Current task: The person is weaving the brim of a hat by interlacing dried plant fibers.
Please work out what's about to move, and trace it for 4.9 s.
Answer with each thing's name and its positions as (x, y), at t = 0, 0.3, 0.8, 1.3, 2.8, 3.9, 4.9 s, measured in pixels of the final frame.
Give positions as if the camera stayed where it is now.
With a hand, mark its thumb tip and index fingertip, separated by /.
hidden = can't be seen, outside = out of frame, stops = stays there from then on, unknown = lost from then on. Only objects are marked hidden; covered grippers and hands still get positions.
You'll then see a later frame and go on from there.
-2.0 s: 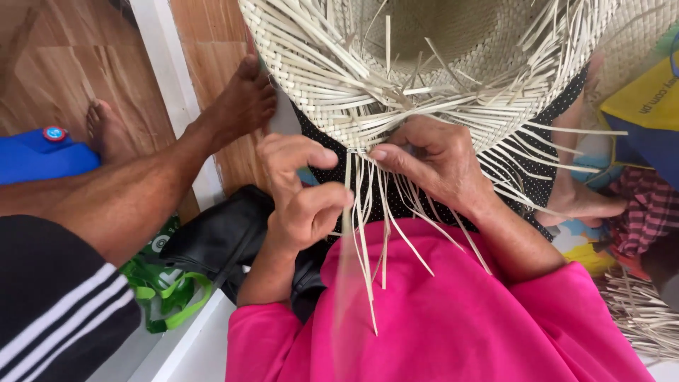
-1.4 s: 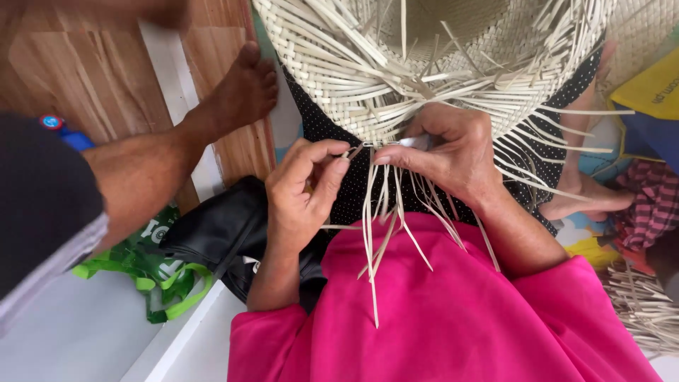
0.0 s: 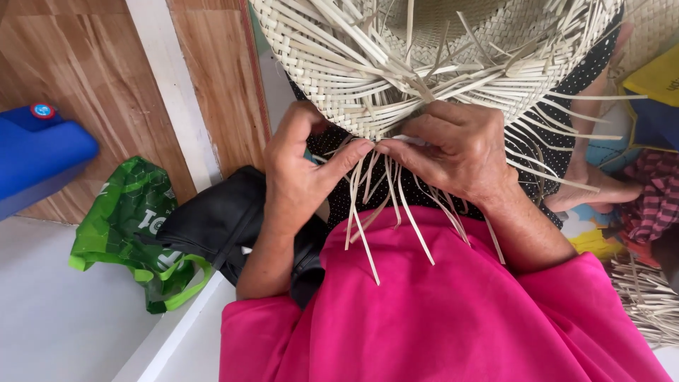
woven straw hat with loose strands: (437, 48) (432, 55) (427, 70) (415, 67) (408, 64) (422, 55) (415, 61)
wire-loop weaving needle with white handle: (403, 139) (407, 139) (561, 128) (403, 128) (387, 129) (380, 126) (392, 129)
left hand: (378, 141)/(333, 127) (361, 149)/(344, 164) (326, 131)/(324, 128) (325, 124)/(323, 143) (340, 145)/(333, 153) (339, 250)/(337, 242) (360, 160)/(342, 144)
right hand: (381, 140)/(408, 141) (368, 146)/(414, 141) (529, 132)/(552, 132) (379, 122)/(409, 126) (356, 134)/(403, 132) (370, 135)/(389, 134) (375, 137)/(385, 137)

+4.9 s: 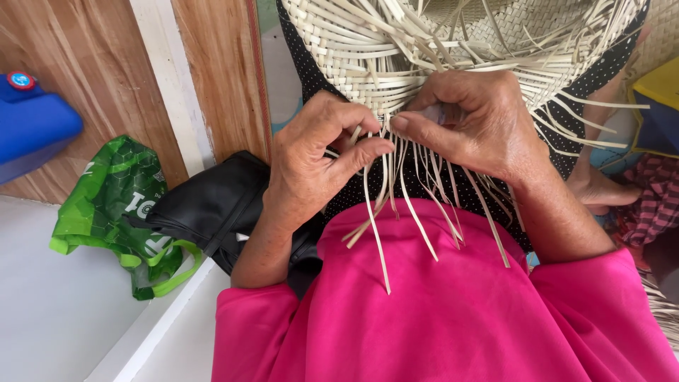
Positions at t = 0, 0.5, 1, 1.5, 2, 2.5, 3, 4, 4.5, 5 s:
woven straw hat with loose strands: (458, 40) (461, 40) (457, 40) (449, 56) (459, 50) (451, 44) (449, 40) (454, 38) (461, 39) (465, 38)
wire-loop weaving needle with white handle: (422, 115) (422, 118) (444, 114) (507, 90) (442, 119) (423, 110) (419, 111) (424, 110) (403, 112) (402, 112)
left hand: (389, 145)/(373, 127) (369, 130)/(365, 127) (374, 127)/(374, 115) (350, 117)/(345, 112) (366, 122)/(356, 121) (367, 107)/(369, 96) (366, 114)/(358, 130) (363, 128)/(355, 130) (364, 125)/(371, 124) (305, 371)/(300, 370)
right hand: (403, 123)/(414, 123) (392, 115)/(435, 122) (400, 119)/(472, 120) (453, 91)/(508, 79) (414, 119)/(442, 115) (403, 100)/(449, 117) (395, 117)/(435, 121) (393, 119)/(444, 109) (396, 117)/(417, 121) (393, 116)/(420, 121)

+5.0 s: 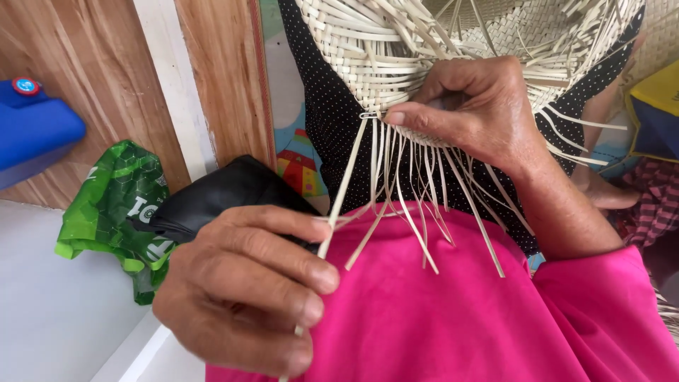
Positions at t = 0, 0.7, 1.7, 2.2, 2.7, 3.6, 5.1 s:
woven straw hat with loose strands: (465, 37) (471, 30) (468, 38) (452, 46) (456, 47) (455, 40) (452, 39)
wire-loop weaving needle with white handle: (403, 110) (411, 107) (430, 116) (538, 95) (472, 119) (429, 105) (418, 111)
left hand: (311, 361)/(306, 360) (368, 125)/(357, 111) (369, 128)/(368, 119) (345, 121)/(343, 114) (366, 110)/(359, 109) (366, 102)/(369, 116) (367, 124)/(358, 129)
right hand: (395, 115)/(421, 119) (397, 114)/(420, 121) (386, 114)/(443, 102) (487, 96)/(542, 93) (451, 120)/(473, 124) (399, 106)/(423, 102) (385, 118)/(436, 118)

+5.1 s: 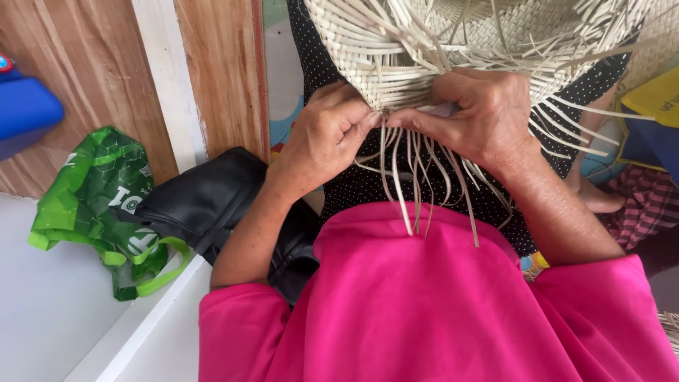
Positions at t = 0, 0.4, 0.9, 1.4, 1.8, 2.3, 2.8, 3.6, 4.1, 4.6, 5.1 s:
woven straw hat with loose strands: (467, 37) (469, 37) (476, 40) (477, 36) (477, 34) (478, 33) (476, 36) (472, 39) (460, 53) (464, 51) (461, 47)
wire-loop weaving needle with white handle: (426, 109) (411, 111) (411, 112) (410, 107) (410, 106) (411, 105) (422, 108) (436, 108) (519, 95) (474, 130) (437, 105)
left hand: (376, 121)/(367, 126) (378, 141)/(375, 145) (386, 152)/(390, 147) (359, 159)/(359, 148) (363, 122)/(360, 108) (366, 122)/(360, 108) (380, 113)/(379, 74) (367, 113)/(365, 125) (345, 94)/(345, 103) (346, 95)/(348, 101) (365, 95)/(352, 119)
right hand: (393, 116)/(445, 117) (402, 117)/(421, 116) (402, 121)/(422, 121) (399, 117)/(420, 117) (398, 116)/(422, 117) (402, 115)/(419, 113) (400, 115)/(416, 111) (392, 108)/(448, 105) (462, 87)/(522, 90) (459, 127)/(486, 131) (412, 96)/(454, 110)

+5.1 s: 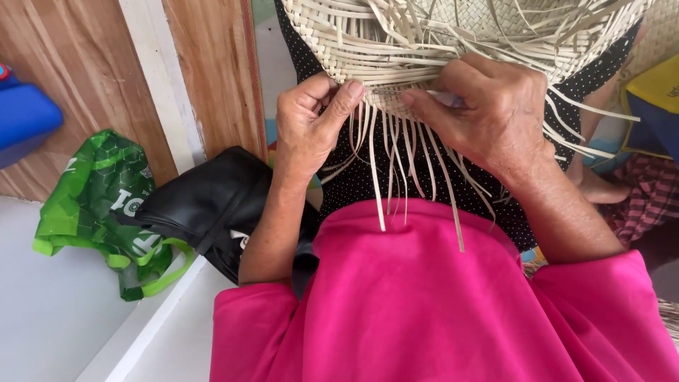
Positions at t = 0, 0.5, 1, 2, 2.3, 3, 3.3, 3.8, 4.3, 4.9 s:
woven straw hat with loose strands: (458, 36) (458, 34) (460, 33) outside outside outside outside outside outside outside
wire-loop weaving needle with white handle: (435, 98) (424, 98) (419, 101) (441, 95) (430, 98) (431, 80) (417, 96) (439, 105) (436, 118) (449, 115)
left hand: (359, 89)/(348, 114) (362, 92)/(353, 119) (359, 94)/(363, 110) (362, 105)/(379, 106) (387, 118)/(411, 107) (348, 291)/(334, 264) (382, 317)/(386, 311) (381, 130)/(374, 118) (387, 132)/(383, 115) (406, 115)/(361, 89)
right hand: (409, 89)/(452, 102) (396, 100)/(419, 98) (384, 100)/(427, 105) (415, 102)/(434, 109) (412, 117)/(431, 110) (408, 92)/(427, 95) (379, 104)/(422, 91) (405, 116)/(447, 113) (406, 128)/(439, 123) (419, 108)/(441, 104)

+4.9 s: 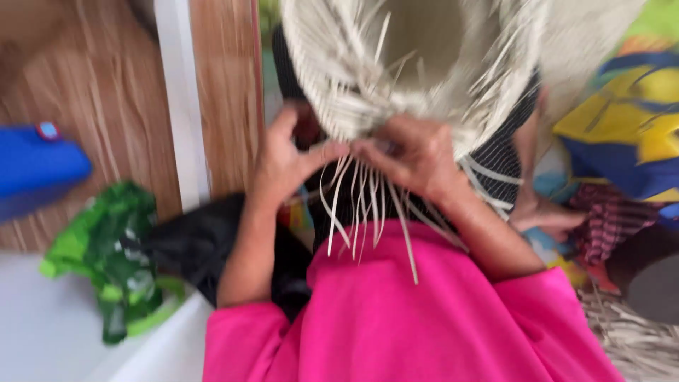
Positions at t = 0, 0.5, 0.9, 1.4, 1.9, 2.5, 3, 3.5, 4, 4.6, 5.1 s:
woven straw hat with loose strands: (414, 58) (392, 101) (387, 116) (382, 107) (381, 112) (383, 110) (384, 106) (381, 106) (382, 103) (386, 97) (388, 98)
wire-loop weaving needle with white handle: (380, 146) (371, 141) (474, 147) (376, 145) (372, 149) (376, 147) (373, 146) (370, 147) (365, 148) (352, 143) (354, 146)
left hand: (349, 147)/(320, 134) (319, 146)/(316, 143) (314, 150)/(313, 144) (325, 153)/(325, 143) (322, 142)/(325, 136) (325, 140)/(321, 152) (325, 142)/(329, 151) (320, 144)/(326, 144) (321, 151)/(321, 168) (324, 156)/(318, 150) (309, 178)/(305, 166)
right hand: (357, 142)/(374, 140) (334, 141)/(383, 138) (452, 161)/(483, 154) (358, 144)/(378, 143) (352, 146)/(377, 150) (354, 144)/(378, 149) (352, 146)/(377, 145) (351, 147)/(382, 149) (344, 155)/(374, 151) (346, 149)/(364, 147) (344, 150)/(363, 150)

